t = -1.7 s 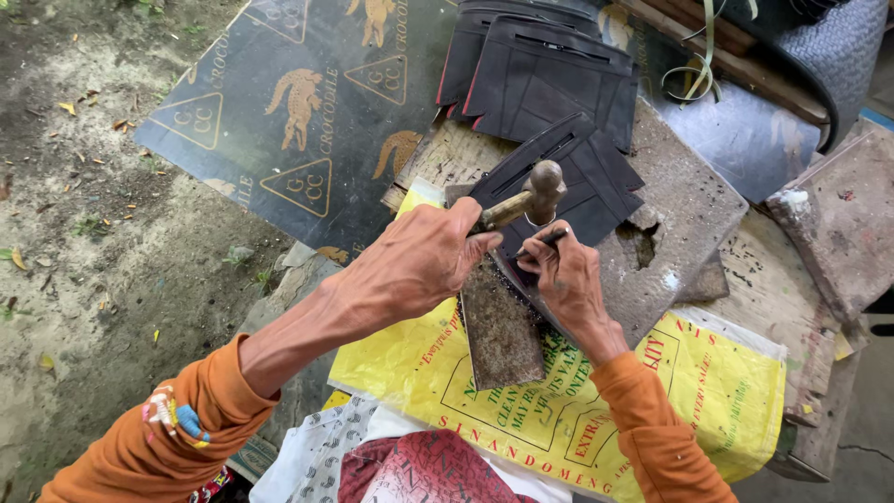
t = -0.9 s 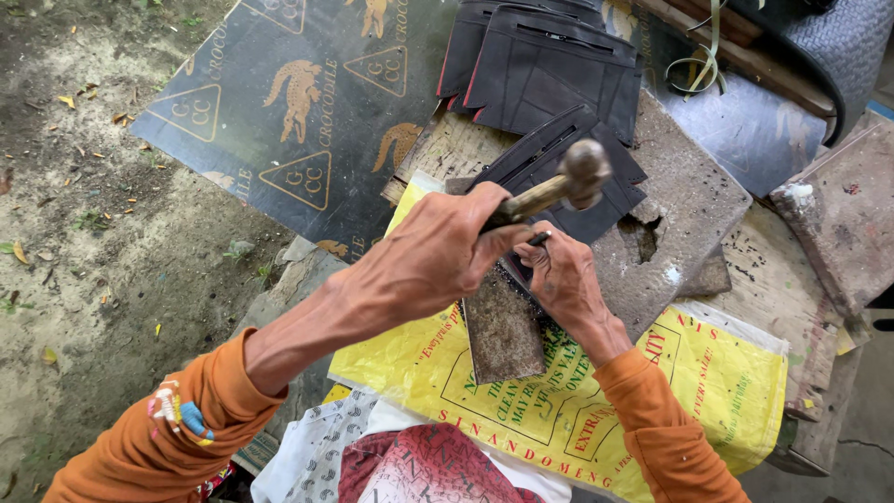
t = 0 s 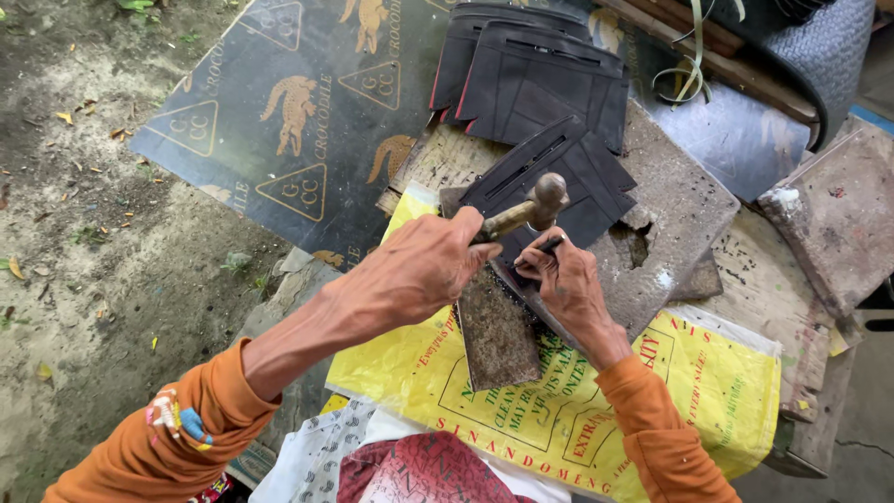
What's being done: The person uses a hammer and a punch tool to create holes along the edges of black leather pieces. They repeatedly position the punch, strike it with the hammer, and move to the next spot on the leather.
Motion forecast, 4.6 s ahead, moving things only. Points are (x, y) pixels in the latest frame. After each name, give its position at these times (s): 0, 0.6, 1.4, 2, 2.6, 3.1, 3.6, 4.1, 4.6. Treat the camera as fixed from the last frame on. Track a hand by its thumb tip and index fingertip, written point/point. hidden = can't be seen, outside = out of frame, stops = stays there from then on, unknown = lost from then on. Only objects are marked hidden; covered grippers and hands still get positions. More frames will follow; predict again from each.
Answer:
ball-peen hammer with wooden handle: (494, 226) (519, 212) (495, 223) (568, 165) (357, 202) (345, 212) stops
thin metal hole punch: (542, 250) (533, 254) (544, 255) (537, 258) (636, 254) (629, 265) (622, 275) (632, 272) (634, 272)
black leather wallet piece with red lining: (552, 196) (552, 196) (552, 196) (552, 196) (552, 196) (573, 201) (601, 235) (615, 242) (623, 242)
left hand: (495, 252)/(459, 244) (530, 234)/(493, 225) (496, 248)/(457, 239) (560, 214)/(541, 201) (390, 206)/(372, 191) (484, 207)/(481, 191) (504, 207)/(526, 185) (561, 184)/(577, 168) (587, 166)/(591, 167)
right hand: (528, 248)/(531, 254) (522, 251)/(525, 255) (533, 255)/(533, 261) (525, 256)/(528, 257) (640, 233)/(619, 244) (676, 214)/(672, 240) (634, 262)/(615, 269) (644, 260)/(625, 266) (647, 262)/(630, 267)

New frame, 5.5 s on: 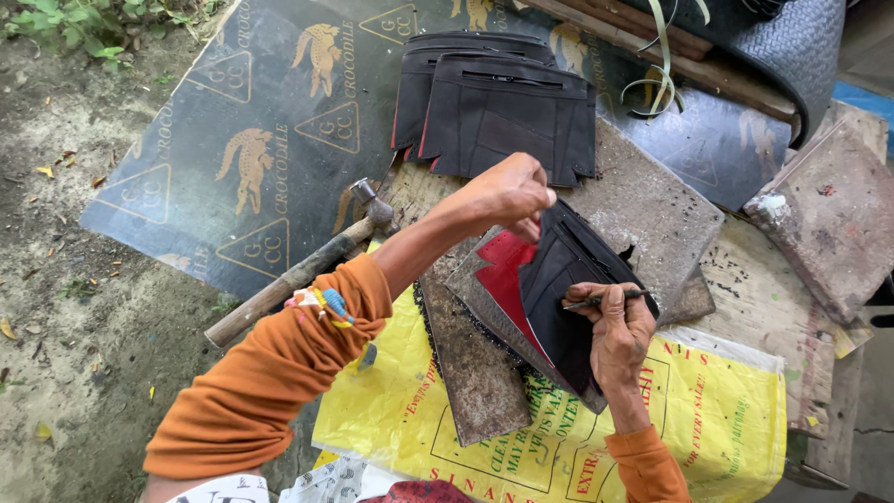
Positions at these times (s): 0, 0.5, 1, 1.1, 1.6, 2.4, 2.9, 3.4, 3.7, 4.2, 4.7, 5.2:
ball-peen hammer with wooden handle: (310, 267) (310, 267) (310, 267) (310, 267) (310, 267) (329, 248) (442, 285) (436, 314) (418, 306) (422, 292) (401, 277) (442, 281)
thin metal hole punch: (605, 299) (590, 300) (535, 302) (531, 300) (502, 287) (495, 285) (489, 284) (494, 289) (515, 281) (507, 291) (507, 289) (499, 290)
black leather wallet piece with red lining: (576, 286) (555, 298) stops
left hand: (550, 200)/(541, 204) (497, 265)/(498, 237) (493, 252)/(499, 240) (491, 252)/(497, 242) (488, 253)/(488, 231) (355, 252)/(329, 252) (448, 306)/(421, 296) (446, 319)/(426, 306) (426, 322)/(395, 318) (430, 303)/(403, 300) (410, 296)/(377, 297) (457, 303)/(434, 288)
right hand: (618, 287)/(601, 294) (591, 292)/(579, 298) (535, 298)/(527, 298) (524, 297)/(519, 295) (492, 283)/(495, 287) (487, 280)/(489, 286) (481, 283)/(484, 283) (484, 290)/(480, 280) (503, 275)/(503, 282) (499, 289)/(502, 294) (500, 288)/(501, 292) (488, 288)/(495, 292)

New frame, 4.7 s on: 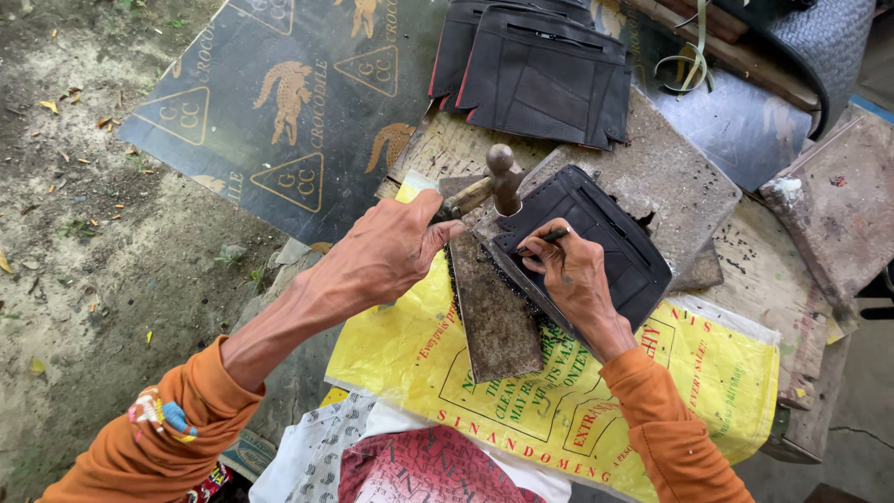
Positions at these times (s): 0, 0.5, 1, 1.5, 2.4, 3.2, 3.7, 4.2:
ball-peen hammer with wooden handle: (453, 207) (511, 198) (496, 224) (485, 216) (483, 231) (469, 227) (473, 228) (478, 222)
left hand: (459, 227)/(423, 228) (521, 223)/(495, 211) (497, 247)/(461, 238) (492, 240)/(453, 229) (487, 246)/(459, 240) (481, 242)/(453, 239) (483, 248)/(458, 239) (495, 241)/(460, 237)

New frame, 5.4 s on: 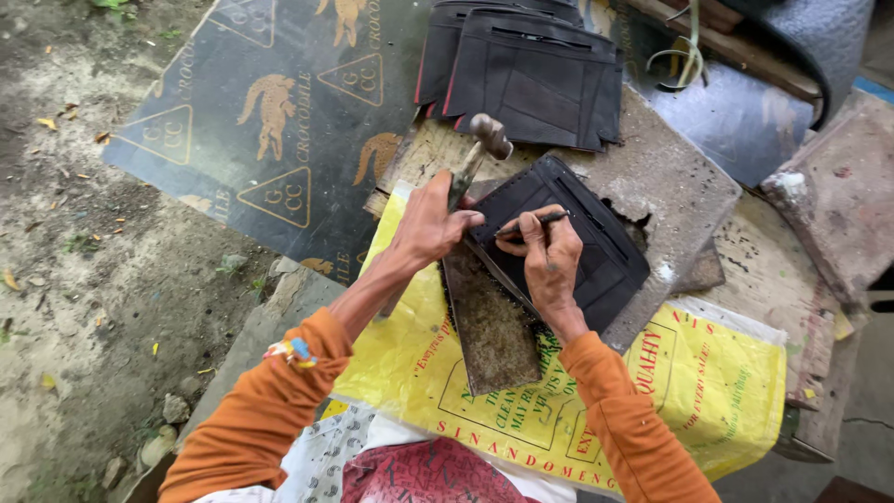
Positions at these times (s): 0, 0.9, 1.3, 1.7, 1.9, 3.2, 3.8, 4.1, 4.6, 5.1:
ball-peen hammer with wooden handle: (451, 198) (426, 173) (440, 216) (486, 222) (460, 222) (489, 168) (431, 203) (444, 204) (413, 176) (468, 234)
thin metal hole punch: (531, 225) (514, 239) (508, 238) (506, 241) (517, 235) (511, 243) (518, 227) (535, 231) (517, 234) (516, 247)
black leather wallet piece with red lining: (557, 243) (546, 234) (546, 234) (546, 234) (546, 234) (546, 234) (536, 226) (538, 216) (535, 224) (535, 224)
left hand: (480, 217)/(459, 197) (446, 185)/(412, 187) (456, 231)/(425, 226) (492, 236)/(465, 228) (463, 249)/(426, 241) (507, 215)/(481, 199) (481, 226)/(438, 203) (483, 221)/(443, 200) (438, 185)/(401, 193) (486, 243)/(453, 232)
right hand: (529, 217)/(526, 226) (506, 232)/(505, 238) (499, 232)/(501, 239) (503, 237)/(501, 235) (509, 233)/(511, 235) (500, 244)/(506, 242) (517, 220)/(516, 227) (523, 222)/(520, 230) (504, 230)/(505, 236) (497, 236)/(505, 243)

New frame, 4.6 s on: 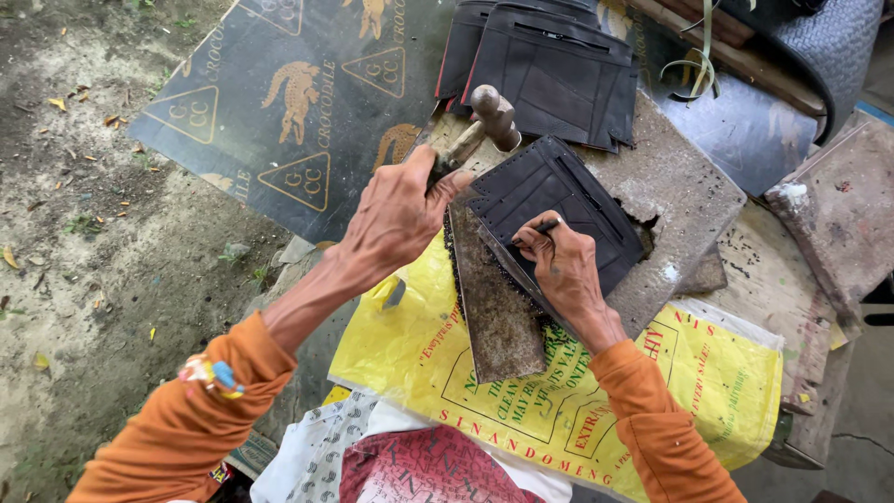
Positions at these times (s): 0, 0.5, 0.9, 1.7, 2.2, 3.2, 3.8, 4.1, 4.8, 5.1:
ball-peen hammer with wooden handle: (443, 166) (497, 225) (515, 212) (502, 206) (498, 230) (541, 210) (514, 239) (451, 200) stops
thin metal hole punch: (538, 232) (535, 245) (532, 237) (535, 241) (534, 248) (542, 251) (556, 247) (564, 245) (704, 288) (715, 298)
left hand: (468, 176)/(429, 183) (514, 234)/(482, 222) (520, 230)/(494, 213) (508, 226)/(477, 211) (497, 247)/(466, 235) (525, 239)/(503, 230) (512, 254)/(491, 242) (489, 221)/(454, 205) (492, 211)/(445, 193) (494, 214)/(449, 194)
right hand: (525, 227)/(525, 234) (518, 233)/(525, 240) (517, 233)/(521, 228) (522, 238)/(530, 243) (522, 245)/(526, 242) (528, 246)/(530, 248) (525, 248)/(532, 246) (552, 233)/(549, 243) (715, 281)/(704, 286) (726, 290)/(718, 296)

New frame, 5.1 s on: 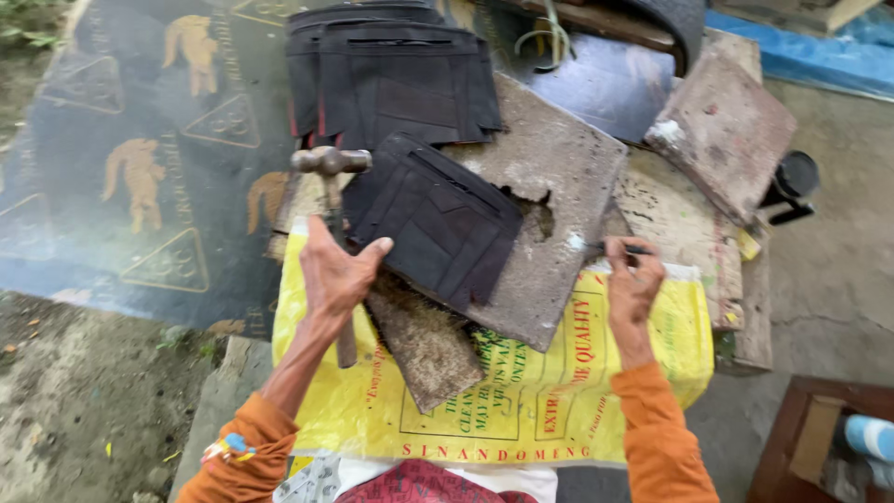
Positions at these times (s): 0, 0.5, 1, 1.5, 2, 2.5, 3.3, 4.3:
ball-peen hammer with wooden handle: (335, 240) (333, 249) (303, 241) (205, 265) (211, 269) stops
thin metal hole punch: (620, 250) (454, 270) (447, 254) (444, 243) (443, 240) (444, 238) (446, 235) (441, 232)
left hand: (386, 241)/(335, 235) (382, 246)/(335, 241) (328, 228)/(313, 243) (243, 248)/(214, 239) (357, 226)/(321, 199) (374, 214)/(357, 198) (395, 241)/(368, 198) (386, 236)/(369, 208)
right hand: (627, 240)/(622, 247) (447, 265)/(444, 270) (441, 251)/(442, 260) (441, 235)/(442, 247) (441, 228)/(441, 242) (442, 227)/(442, 242) (446, 222)/(444, 239) (434, 220)/(437, 236)

